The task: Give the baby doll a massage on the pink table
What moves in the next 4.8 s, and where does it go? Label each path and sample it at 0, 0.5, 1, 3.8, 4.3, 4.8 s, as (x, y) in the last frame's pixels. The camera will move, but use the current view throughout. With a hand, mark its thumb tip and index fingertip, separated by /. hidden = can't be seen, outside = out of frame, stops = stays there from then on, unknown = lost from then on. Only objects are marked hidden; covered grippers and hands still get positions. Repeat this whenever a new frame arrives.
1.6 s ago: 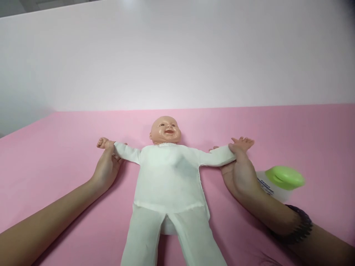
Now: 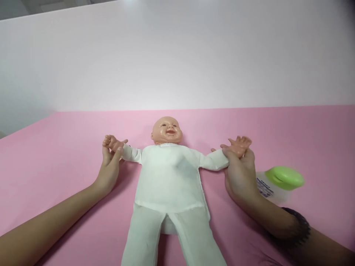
left hand: (122, 147)/(113, 136) (140, 171)/(145, 157) (119, 145)/(114, 146) (117, 144)/(117, 147) stops
right hand: (223, 148)/(233, 140) (197, 177)/(191, 165) (225, 149)/(229, 144) unknown

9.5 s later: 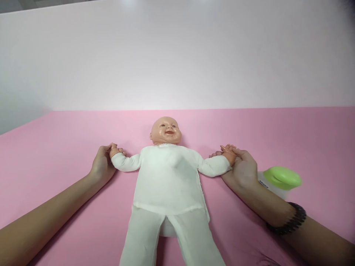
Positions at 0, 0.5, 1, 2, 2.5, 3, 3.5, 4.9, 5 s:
left hand: (114, 147)/(115, 148) (115, 144)/(116, 148) (116, 146)/(116, 149) (115, 147)/(118, 147) (127, 133)/(129, 131) (139, 132)/(137, 135) (117, 199)/(131, 199) (116, 172)/(126, 169) (120, 153)/(122, 144)

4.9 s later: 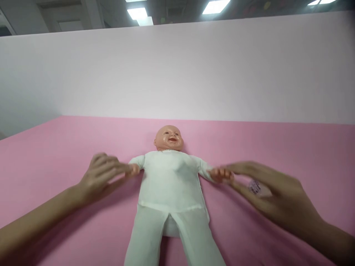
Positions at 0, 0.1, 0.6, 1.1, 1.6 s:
left hand: (125, 172)/(134, 169) (128, 155)/(131, 147) (137, 140)/(136, 142) (121, 174)/(119, 166) (136, 144)/(133, 147)
right hand: (228, 177)/(220, 169) (223, 154)/(221, 144) (202, 141)/(201, 135) (255, 248)/(219, 230) (199, 144)/(196, 143)

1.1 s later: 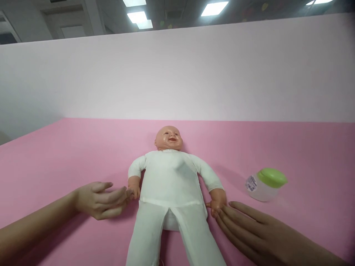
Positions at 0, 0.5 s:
left hand: (124, 173)/(122, 165) (137, 144)/(134, 147)
right hand: (249, 239)/(217, 225) (199, 144)/(196, 143)

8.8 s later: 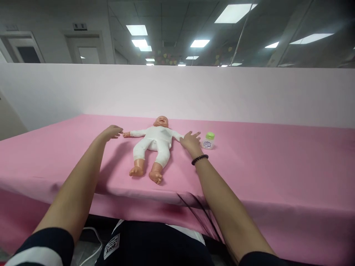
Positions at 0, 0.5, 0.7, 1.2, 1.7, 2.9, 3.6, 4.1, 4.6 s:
left hand: (125, 133)/(124, 134) (134, 130)/(128, 127) (141, 125)/(136, 122) (143, 128)/(143, 126) (151, 133)/(152, 129) (137, 126)/(134, 126) (135, 127)/(132, 127) (144, 128)/(141, 126) (149, 131)/(147, 127)
right hand: (179, 137)/(192, 132) (154, 177)/(160, 179) (168, 163)/(169, 158) (168, 157)/(163, 149) (167, 148)/(159, 143) (181, 166)/(172, 159) (187, 169)/(177, 162) (175, 155)/(166, 146) (167, 145)/(159, 137)

